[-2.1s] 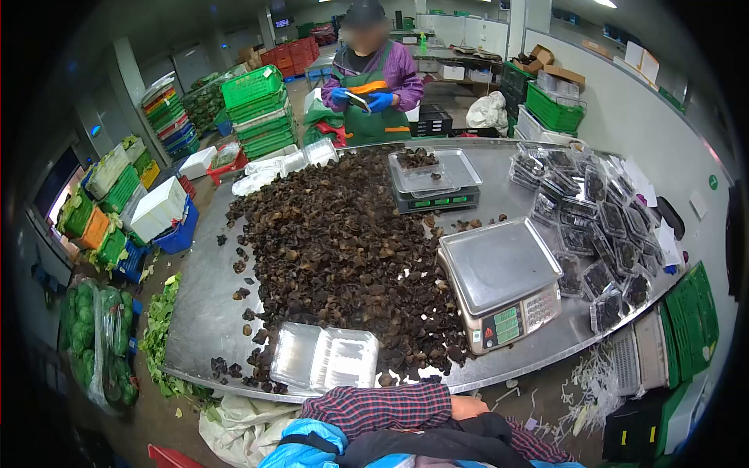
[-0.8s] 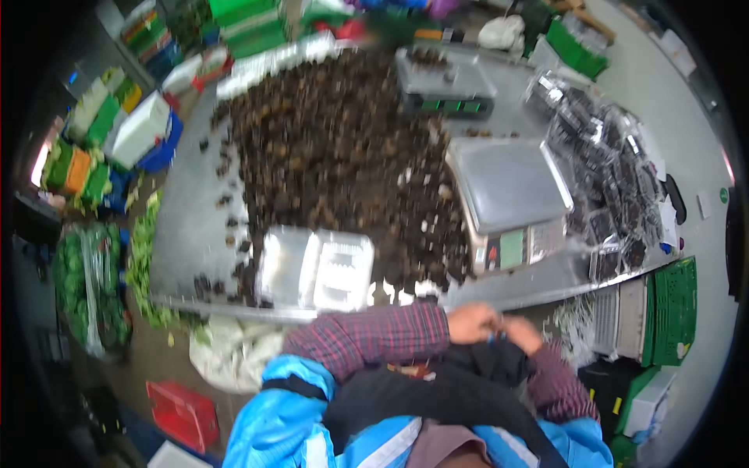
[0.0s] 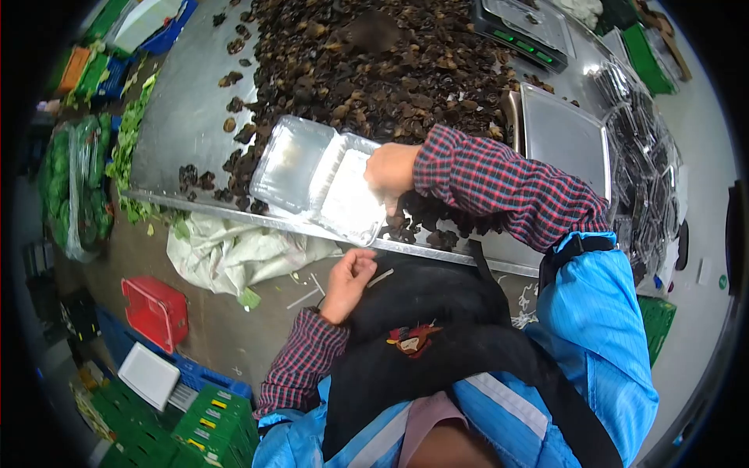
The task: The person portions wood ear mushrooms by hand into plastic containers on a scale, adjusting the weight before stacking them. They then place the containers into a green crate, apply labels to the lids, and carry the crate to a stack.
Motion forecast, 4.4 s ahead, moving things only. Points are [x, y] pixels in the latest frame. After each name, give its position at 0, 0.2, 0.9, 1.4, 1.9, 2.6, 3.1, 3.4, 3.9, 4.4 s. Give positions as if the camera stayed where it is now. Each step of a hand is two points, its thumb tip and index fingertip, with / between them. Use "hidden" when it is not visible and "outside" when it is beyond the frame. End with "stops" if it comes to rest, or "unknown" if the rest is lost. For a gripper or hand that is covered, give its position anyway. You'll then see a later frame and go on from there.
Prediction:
stack of clear clamshell containers: [321, 181] [325, 180] [303, 168] [294, 167] stops
clear plastic clamshell container: [324, 178] [329, 176] [568, 146] [581, 152] stops
handful of wood ear mushrooms: hidden hidden hidden [424, 184] [574, 164] [582, 167] [578, 168] stops
few wood ear mushroom pieces: hidden hidden hidden hidden hidden hidden [589, 172] [538, 171] [523, 184] [563, 185]
left hand: [373, 266]/[373, 256] [387, 258]/[387, 250] [379, 237]/[364, 205] [425, 205]/[424, 158] [564, 174]/[592, 146] [573, 179]/[587, 143] [584, 139]/[597, 156] [544, 157]/[550, 159] [530, 171]/[534, 171] [562, 155]/[572, 172]
right hand: [396, 211]/[380, 201] [380, 194]/[377, 187] [580, 191]/[584, 181] [431, 200]/[431, 159] [574, 176]/[593, 149] [597, 164]/[597, 155] [600, 188]/[595, 176] [610, 176]/[615, 154] [590, 176]/[592, 160] [588, 184]/[589, 165]

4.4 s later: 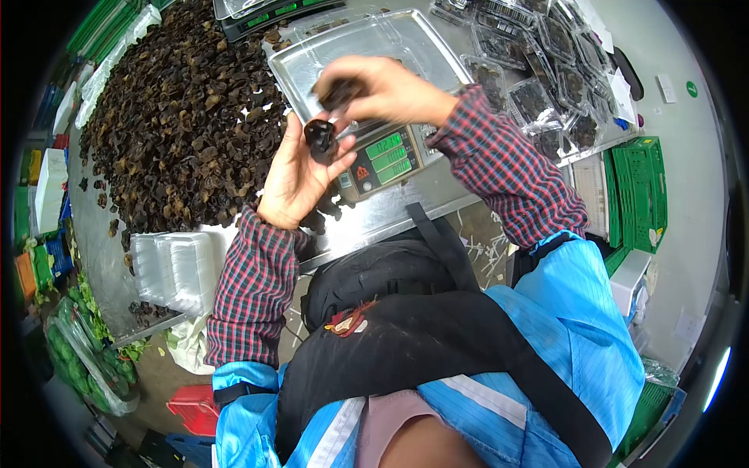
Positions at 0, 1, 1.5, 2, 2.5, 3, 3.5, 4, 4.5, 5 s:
clear plastic clamshell container: [369, 56] [369, 56] [369, 56] [369, 56] [369, 56] [369, 56] [365, 76] [363, 80] [350, 81] [350, 81]
handful of wood ear mushrooms: [375, 86] [375, 86] [375, 86] [375, 86] [375, 86] [375, 86] [389, 87] [365, 88] [350, 81] [350, 81]
few wood ear mushroom pieces: [321, 139] [278, 187] [280, 190] [286, 217] [261, 215] hidden hidden hidden hidden hidden
left hand: [284, 117]/[330, 112] [272, 170]/[279, 158] [276, 174]/[283, 161] [281, 194]/[290, 183] [272, 204]/[269, 197] [293, 191]/[275, 159] [375, 100]/[355, 78] [343, 128]/[331, 114] [273, 133]/[271, 123] [279, 133]/[278, 125]
right hand: [341, 113]/[322, 94] [388, 55]/[387, 51] [366, 48]/[369, 49] [291, 201]/[283, 185] [344, 198]/[335, 187] [416, 52]/[422, 32] [416, 25]/[401, 15] [423, 97]/[399, 69] [457, 88]/[451, 77] [465, 94]/[457, 83]

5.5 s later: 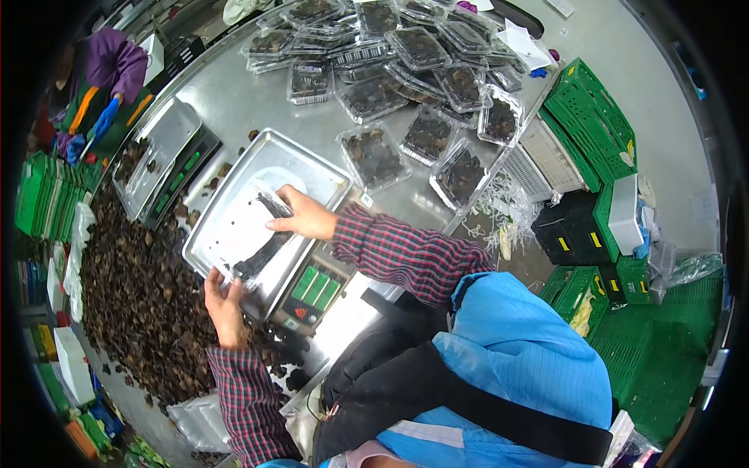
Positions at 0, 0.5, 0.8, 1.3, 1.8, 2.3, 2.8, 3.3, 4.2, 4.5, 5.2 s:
clear plastic clamshell container: [260, 234] [415, 120] [394, 129] hidden hidden hidden hidden hidden hidden hidden hidden
clear plastic clamshell container: hidden hidden hidden [201, 430] [207, 421] [144, 383] [250, 219] [254, 212] stops
handful of wood ear mushrooms: [262, 243] [413, 120] [396, 131] hidden hidden hidden hidden hidden hidden hidden hidden
handful of wood ear mushrooms: hidden hidden hidden hidden hidden hidden hidden hidden [213, 351] [227, 355] [217, 274]
left hand: [237, 279]/[219, 266] [313, 233]/[310, 215] [277, 292]/[271, 277] [248, 443]/[233, 455] [239, 437]/[221, 453] [228, 442]/[206, 458] [190, 369]/[185, 369] [175, 398]/[178, 394] [215, 383]/[178, 356] [214, 369]/[201, 355] [204, 307]/[184, 280]
right hand: [272, 223]/[279, 196] [428, 125]/[444, 112] [384, 136]/[387, 110] [228, 426]/[217, 427] [231, 431]/[229, 428] [146, 400]/[145, 398] [246, 287]/[242, 279] [204, 361]/[200, 361] [228, 365]/[188, 340] [226, 363]/[203, 348] [207, 299]/[192, 273]

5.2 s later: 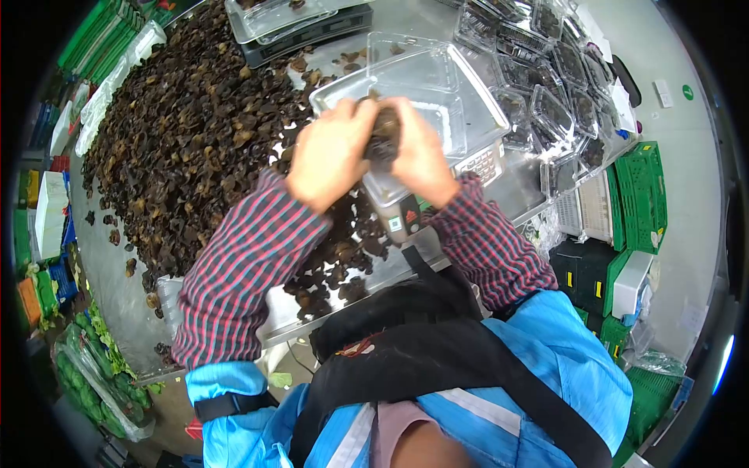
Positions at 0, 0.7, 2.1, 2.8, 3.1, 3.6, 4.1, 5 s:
clear plastic clamshell container: [418, 99] [418, 99] [418, 99] [418, 99] [418, 99] [417, 103] [417, 117] [585, 44]
handful of wood ear mushrooms: [383, 132] [425, 124] [424, 124] [424, 124] [424, 124] [431, 122] [424, 112] [579, 47]
left hand: [360, 156]/[371, 112] [409, 154]/[409, 96] [350, 215]/[341, 193] [330, 214]/[333, 200] [316, 226]/[297, 203] [417, 136]/[394, 109] [398, 146]/[389, 136] [442, 126]/[437, 121]
right hand: [373, 149]/[379, 111] [457, 148]/[453, 98] [468, 120]/[469, 103] [479, 133]/[472, 103] [485, 109]/[484, 92] [474, 86]/[463, 66] [479, 136]/[473, 115] [604, 56]/[601, 57]

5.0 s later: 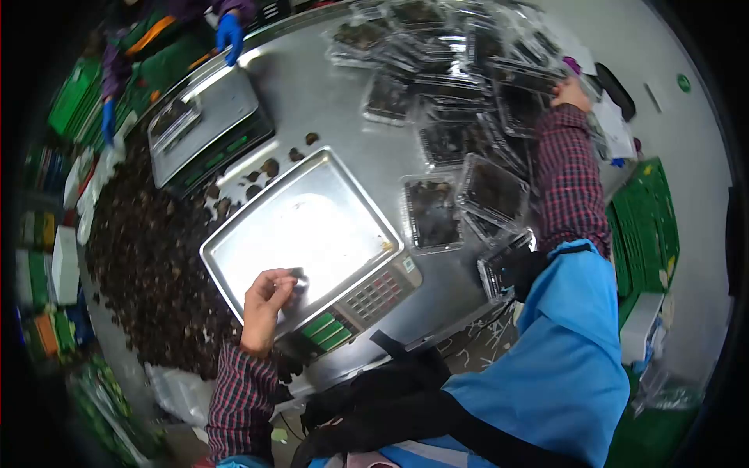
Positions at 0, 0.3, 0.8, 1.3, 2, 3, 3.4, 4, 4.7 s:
clear plastic clamshell container: hidden hidden hidden [178, 393] [275, 247] [270, 227] stops
handful of wood ear mushrooms: hidden hidden hidden hidden hidden [211, 332] [275, 243] [297, 247] [281, 260]
left hand: [289, 284]/[289, 275] [283, 297]/[285, 286] [255, 402]/[251, 396] [208, 418]/[190, 422] [238, 399]/[207, 382] [206, 348]/[187, 325] [255, 266]/[245, 232] [286, 287]/[264, 237] [230, 369]/[234, 355]
right hand: [567, 78]/[563, 80] [542, 93]/[545, 92] [231, 304]/[218, 294] [201, 412]/[198, 408] [244, 305]/[233, 300] [209, 353]/[199, 323] [271, 273]/[273, 229] [310, 256]/[298, 231] [251, 384]/[224, 354]

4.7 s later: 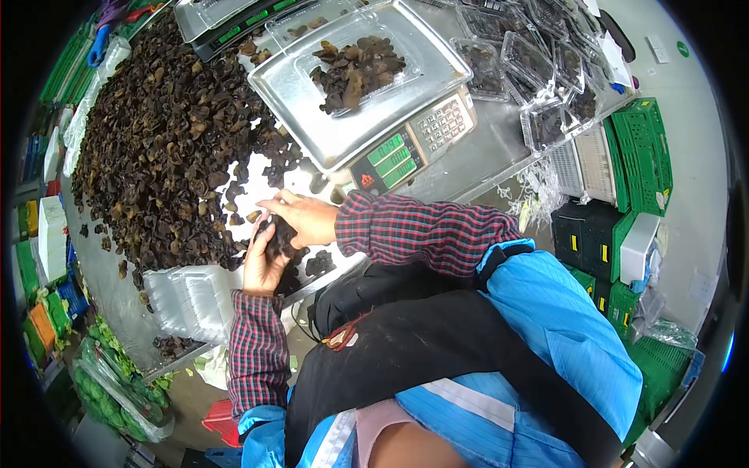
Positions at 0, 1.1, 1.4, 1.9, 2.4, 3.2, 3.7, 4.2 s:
clear plastic clamshell container: [349, 61] [345, 50] [361, 61] [362, 69] [380, 53] [380, 53] outside outside
handful of wood ear mushrooms: [357, 71] [368, 60] [362, 59] [362, 64] [377, 51] [377, 51] [496, 3] hidden
left hand: [268, 226]/[270, 212] [352, 88]/[344, 42] [349, 85]/[273, 57] [327, 111]/[312, 87] [320, 73]/[296, 62] [305, 98]/[294, 86] [448, 65]/[441, 41] [256, 207]/[244, 198]
right hand: [297, 243]/[262, 204] [377, 5]/[378, 2] [421, 32]/[397, 14] [424, 72]/[399, 39] [468, 38]/[468, 28] [455, 42]/[453, 39] outside outside

